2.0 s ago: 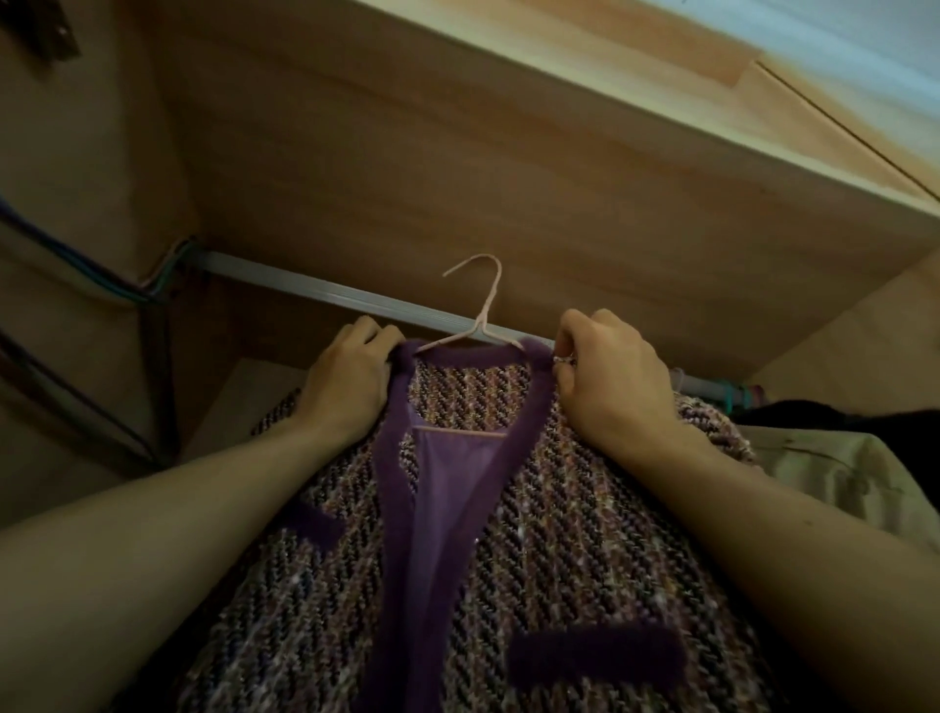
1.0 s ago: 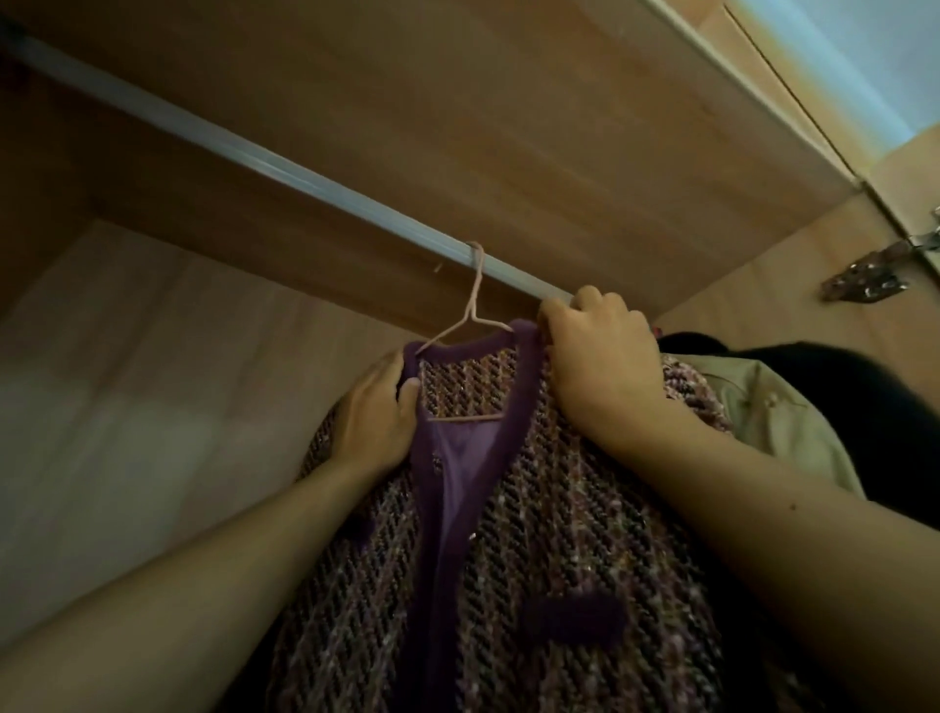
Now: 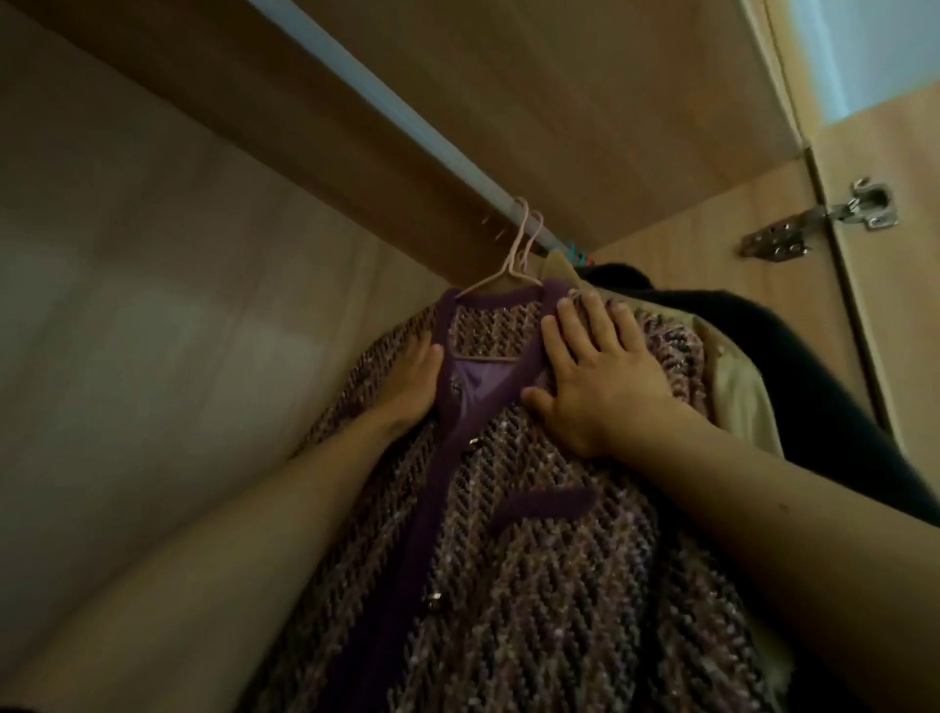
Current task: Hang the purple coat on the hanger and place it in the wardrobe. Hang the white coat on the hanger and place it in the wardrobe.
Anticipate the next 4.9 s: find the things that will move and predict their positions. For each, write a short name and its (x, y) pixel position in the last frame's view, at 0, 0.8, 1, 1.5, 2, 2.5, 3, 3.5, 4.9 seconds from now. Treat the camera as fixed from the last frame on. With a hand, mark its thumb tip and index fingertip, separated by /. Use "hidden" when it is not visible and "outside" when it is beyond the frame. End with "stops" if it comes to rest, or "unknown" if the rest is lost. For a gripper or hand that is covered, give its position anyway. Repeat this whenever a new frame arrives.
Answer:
purple tweed coat on pink hanger: (507, 515) (480, 603) (454, 622) (486, 679) (486, 679) (486, 679) (486, 679) (486, 679) hidden
left hand: (434, 346)/(429, 332) (349, 626)/(341, 561) (278, 645)/(283, 564) (34, 703)/(99, 539) unknown
right hand: (518, 380)/(545, 307) outside/(424, 595) outside/(367, 611) outside/(296, 625) unknown

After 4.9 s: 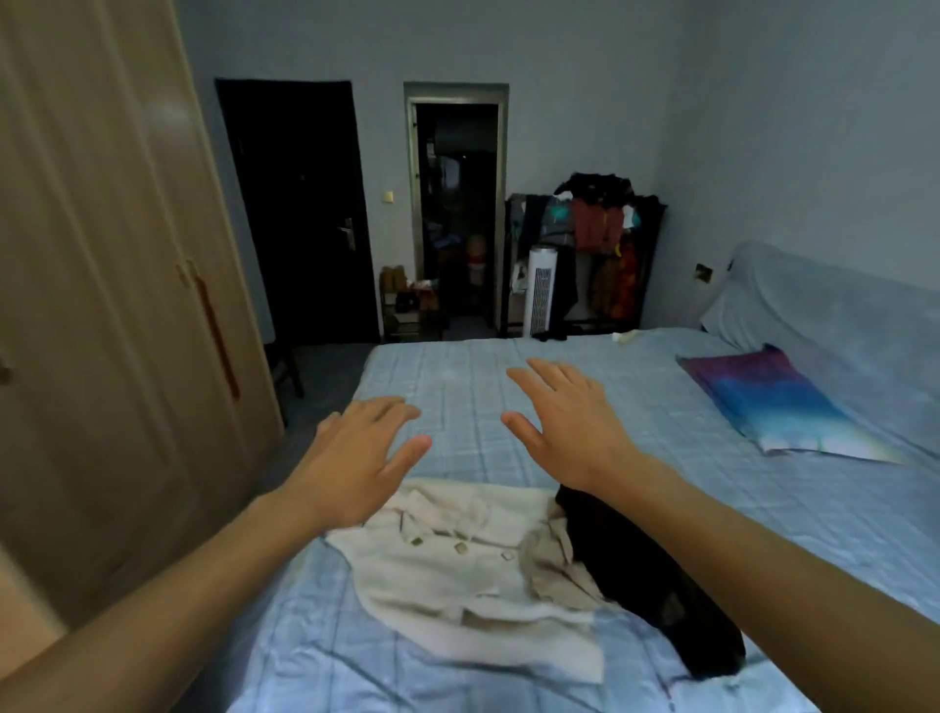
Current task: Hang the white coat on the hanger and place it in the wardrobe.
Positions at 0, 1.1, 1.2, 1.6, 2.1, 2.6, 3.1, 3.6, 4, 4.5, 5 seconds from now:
white fluffy coat on purple hanger: (463, 566) (463, 566) (463, 566) (463, 566) (463, 566) (463, 566) (433, 583) (438, 572) (425, 543) (401, 500) (369, 375)
left hand: (426, 434)/(421, 408) (362, 424)/(356, 421) (357, 427)/(350, 428) (349, 454)/(340, 463) (348, 511)/(339, 515) (359, 536)/(339, 533) (362, 538)/(338, 528) (359, 540)/(348, 508) (356, 490)/(353, 460) (345, 435)/(352, 402) (317, 307)/(316, 281)
right hand: (506, 410)/(514, 368) (418, 416)/(422, 394) (414, 415)/(417, 394) (398, 432)/(395, 417) (377, 484)/(372, 472) (377, 502)/(367, 491) (375, 511)/(363, 498) (390, 490)/(383, 488) (393, 461)/(393, 461) (405, 415)/(395, 411) (403, 298)/(397, 288)

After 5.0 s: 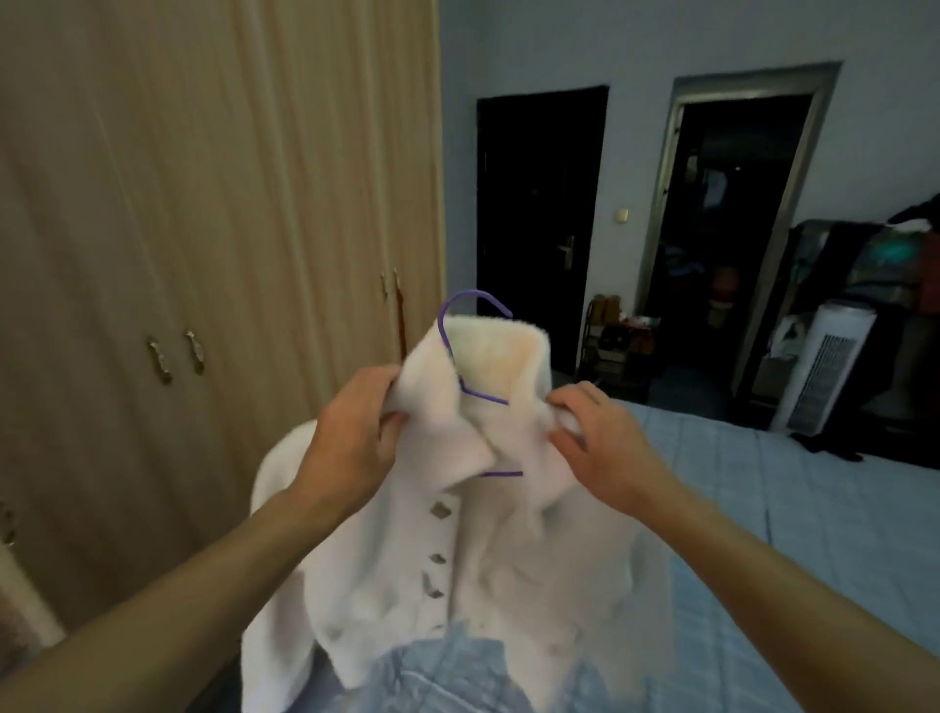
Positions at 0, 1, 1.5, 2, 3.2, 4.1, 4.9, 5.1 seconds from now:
white fluffy coat on purple hanger: (463, 537) (318, 537) (332, 521) (366, 528) (373, 543) (434, 526) (455, 538) (476, 554)
left hand: (395, 418)/(401, 376) (102, 334)/(107, 307) (111, 399)/(103, 349) (114, 386)/(142, 371) (200, 447)/(215, 446) (229, 394)/(242, 376) (384, 444)/(415, 391) (402, 477)/(422, 459)
right hand: (550, 427)/(543, 404) (397, 365)/(393, 380) (390, 354)/(376, 336) (404, 366)/(380, 358) (254, 395)/(306, 280) (345, 399)/(329, 232) (356, 447)/(295, 271) (376, 461)/(314, 287)

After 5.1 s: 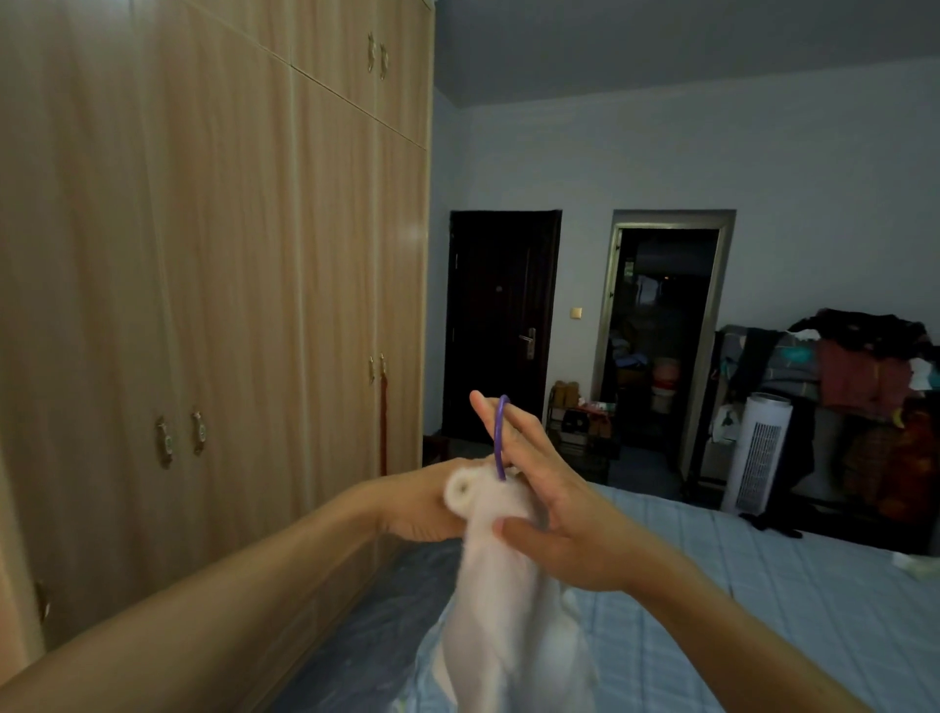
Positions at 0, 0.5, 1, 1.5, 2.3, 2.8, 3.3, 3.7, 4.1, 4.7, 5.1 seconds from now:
white fluffy coat on purple hanger: (511, 617) (514, 622) (427, 613) (358, 626) (243, 658) outside hidden hidden hidden hidden hidden
left hand: (510, 531)/(537, 515) (481, 480)/(479, 487) (425, 469)/(432, 448) (314, 506)/(347, 462) (152, 489)/(171, 449) outside unknown
right hand: (498, 519)/(474, 398) (516, 484)/(511, 400) (492, 503)/(496, 466) (454, 466)/(448, 459) (388, 469)/(393, 442) (265, 518)/(253, 488) outside unknown

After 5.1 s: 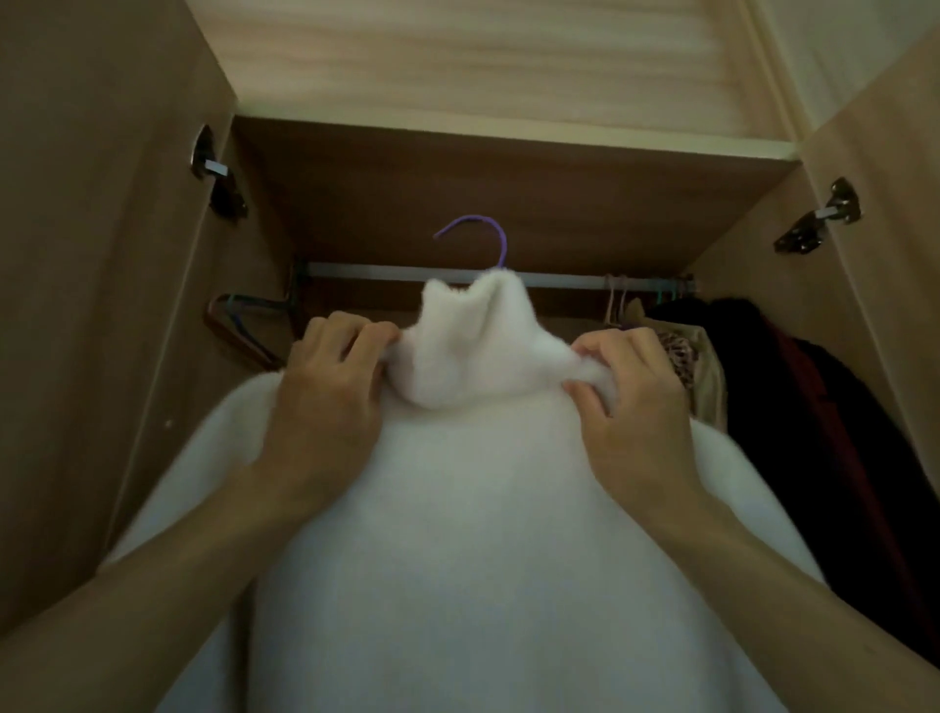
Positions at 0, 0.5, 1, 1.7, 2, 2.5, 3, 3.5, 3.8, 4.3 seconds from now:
white fluffy coat on purple hanger: (470, 544) (440, 468) (467, 443) (542, 401) (571, 428) (654, 447) (612, 501) (601, 502) (621, 492) (640, 507)
left hand: (374, 358)/(380, 333) (365, 339)/(375, 324) (407, 340)/(416, 328) (496, 337)/(505, 333) (527, 355)/(523, 333) (627, 370)/(603, 348) (562, 437)/(535, 416) (525, 496)/(498, 474) (556, 488)/(526, 475) (597, 551)/(562, 519)
right hand: (571, 380)/(572, 351) (496, 345)/(496, 328) (519, 346)/(516, 331) (573, 332)/(566, 324) (578, 345)/(575, 322) (619, 395)/(613, 347) (592, 460)/(593, 407) (594, 518)/(594, 457) (619, 531)/(611, 467) (594, 561)/(604, 505)

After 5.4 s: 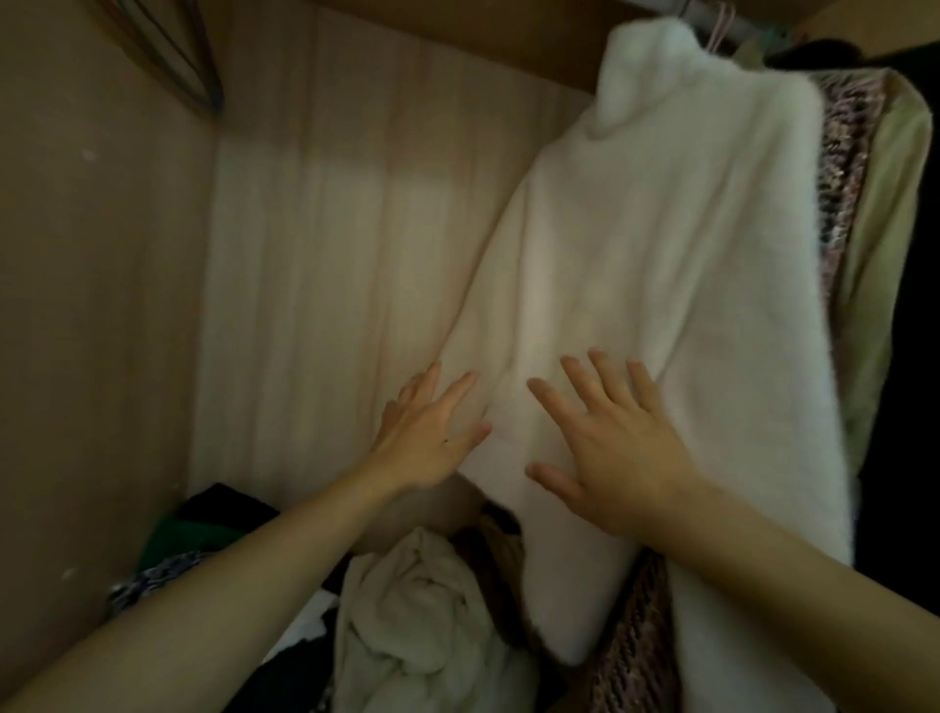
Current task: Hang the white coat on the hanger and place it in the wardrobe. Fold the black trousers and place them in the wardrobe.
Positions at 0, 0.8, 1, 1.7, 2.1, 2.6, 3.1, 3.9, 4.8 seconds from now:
left hand: (490, 417)/(470, 366) (386, 563)/(339, 401) (356, 669)/(298, 468) unknown
right hand: (522, 457)/(534, 366) (444, 572)/(473, 418) (448, 677)/(494, 473) unknown

